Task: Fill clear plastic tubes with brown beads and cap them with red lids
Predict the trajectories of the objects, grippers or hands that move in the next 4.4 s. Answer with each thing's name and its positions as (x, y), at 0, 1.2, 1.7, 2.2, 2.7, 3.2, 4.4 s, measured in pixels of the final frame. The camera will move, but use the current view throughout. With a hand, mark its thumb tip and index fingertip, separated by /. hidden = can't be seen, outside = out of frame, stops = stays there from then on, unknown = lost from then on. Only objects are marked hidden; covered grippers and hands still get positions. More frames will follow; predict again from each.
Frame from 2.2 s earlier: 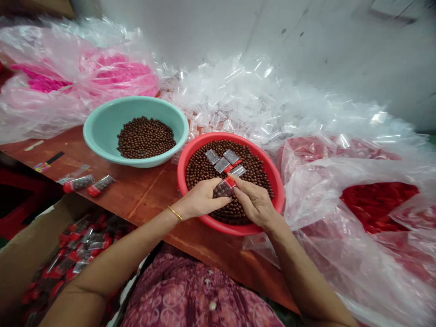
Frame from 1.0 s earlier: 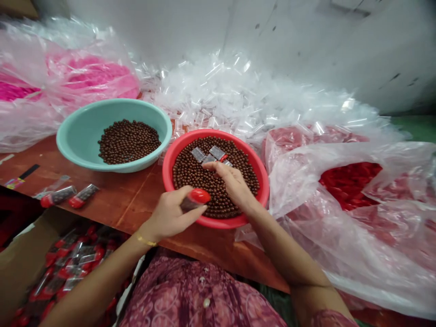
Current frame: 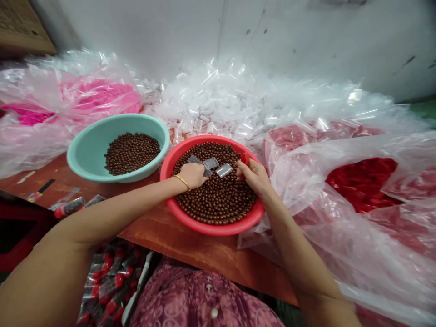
clear plastic tube: (195, 162) (216, 179) (197, 180) (202, 184) (203, 186) (202, 186) (206, 202)
red plastic lid: (245, 159) hidden (228, 172) (213, 169) (213, 175) (209, 177) (214, 200)
left hand: (208, 177)/(202, 173) (221, 189)/(220, 177) (206, 191)/(205, 179) (208, 198)/(210, 187) (206, 194)/(210, 186) (206, 193)/(210, 186) (209, 210)/(205, 210)

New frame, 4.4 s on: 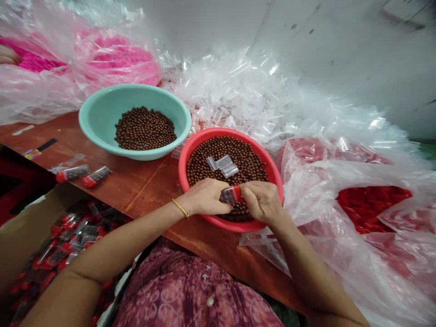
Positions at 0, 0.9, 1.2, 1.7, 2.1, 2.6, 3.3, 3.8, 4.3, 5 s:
clear plastic tube: (227, 195) (190, 190) hidden hidden hidden hidden hidden hidden hidden hidden
clear plastic tube: (212, 163) (212, 163) (212, 163) (212, 163) (215, 163) (226, 170) (244, 182) (233, 185) (245, 184) (234, 180)
red plastic lid: (236, 194) (196, 183) hidden hidden hidden hidden hidden hidden hidden hidden
handful of red lids: hidden hidden hidden (344, 205) (429, 208) (247, 162) (240, 159) stops
red plastic lid: hidden hidden hidden hidden hidden hidden (297, 167) (279, 174) (283, 170) (280, 169)
left hand: (227, 204)/(222, 203) (206, 209)/(208, 207) unknown
right hand: (239, 187)/(228, 191) (276, 154)/(256, 141) (334, 203)/(346, 195) (337, 201)/(338, 198) (393, 195)/(397, 185) (240, 155)/(238, 153) (291, 155)/(272, 162) (282, 165)/(277, 169) (285, 169)/(281, 167) (269, 167)/(265, 169)

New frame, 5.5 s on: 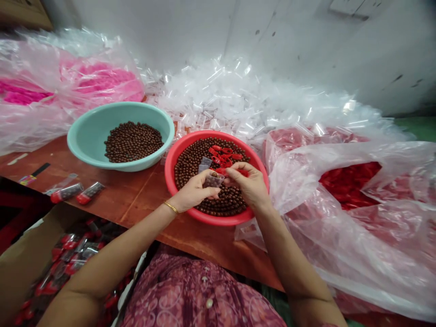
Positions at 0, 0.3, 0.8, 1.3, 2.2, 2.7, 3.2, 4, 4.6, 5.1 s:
clear plastic tube: (214, 181) (214, 185) (213, 185) (214, 191) (216, 198) (85, 241) hidden hidden hidden hidden
clear plastic tube: (201, 172) (201, 172) (201, 172) (201, 172) (201, 172) (201, 172) hidden hidden (222, 174) (219, 178)
red plastic lid: (225, 172) (225, 176) (217, 177) (219, 188) (221, 197) (96, 236) hidden hidden hidden hidden
red plastic lid: hidden hidden hidden hidden hidden (217, 173) (206, 177) (251, 158) (244, 161) (225, 170)
left hand: (220, 190)/(220, 183) (220, 194)/(220, 185) (219, 195)/(223, 185) (217, 202)/(218, 200) (217, 204)/(216, 200) (97, 239)/(98, 244) unknown
right hand: (228, 168)/(232, 170) (225, 182)/(221, 176) (226, 181)/(214, 172) (225, 197)/(212, 182) (214, 162)/(200, 157) (216, 175)/(217, 172) (209, 181)/(210, 175) (246, 159)/(247, 163) (247, 159)/(241, 162) (230, 175)/(222, 164)

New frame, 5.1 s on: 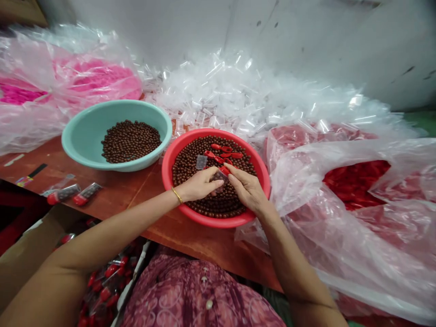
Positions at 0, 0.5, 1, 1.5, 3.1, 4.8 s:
clear plastic tube: (218, 178) (216, 182) (222, 194) (181, 173) (134, 180) (134, 180)
clear plastic tube: (202, 163) (202, 163) (202, 163) (202, 163) (231, 171) (220, 167)
red plastic lid: (224, 170) (222, 177) (229, 192) (187, 169) (144, 175) (144, 175)
red plastic lid: hidden hidden hidden (222, 161) (240, 157) hidden
left hand: (224, 182)/(225, 179) (217, 189)/(217, 184) (219, 200)/(218, 193) (190, 177)/(183, 175) (231, 180)/(230, 176) (226, 175)/(224, 171)
right hand: (229, 176)/(221, 164) (222, 186)/(215, 173) (231, 153)/(209, 153) (225, 159)/(221, 158) (240, 160)/(236, 156) unknown

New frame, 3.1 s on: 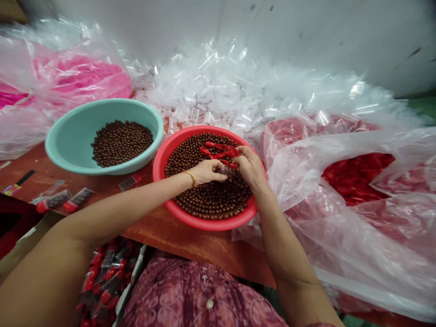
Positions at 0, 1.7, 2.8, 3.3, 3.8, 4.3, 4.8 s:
clear plastic tube: (226, 171) (212, 168) (209, 168) (210, 170) (212, 167) (210, 168) (214, 176)
red plastic lid: (235, 155) hidden (219, 159) (232, 155) (222, 159) (218, 162) (223, 174)
left hand: (226, 180)/(226, 175) (220, 176)/(218, 172) (215, 184)/(216, 172) (213, 153)/(219, 169) (222, 176)/(221, 170) (218, 178)/(215, 173) (216, 187)/(215, 185)

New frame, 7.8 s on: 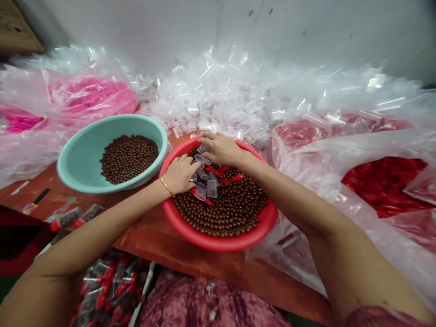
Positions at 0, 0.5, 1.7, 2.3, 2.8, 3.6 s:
clear plastic tube: hidden hidden (202, 203) (215, 195) (230, 186) (225, 195)
red plastic lid: hidden hidden (216, 208) (246, 167) (249, 168) (242, 190)
left hand: (193, 183)/(200, 166) (191, 184)/(192, 183) (207, 203)/(196, 201) (219, 208)/(221, 208) (236, 195)/(234, 183) (228, 198)/(230, 199)
right hand: (205, 153)/(198, 142) (198, 212)/(206, 203) (223, 204)/(223, 204) (244, 172)/(238, 171) (246, 175)/(243, 175) (234, 200)/(234, 191)

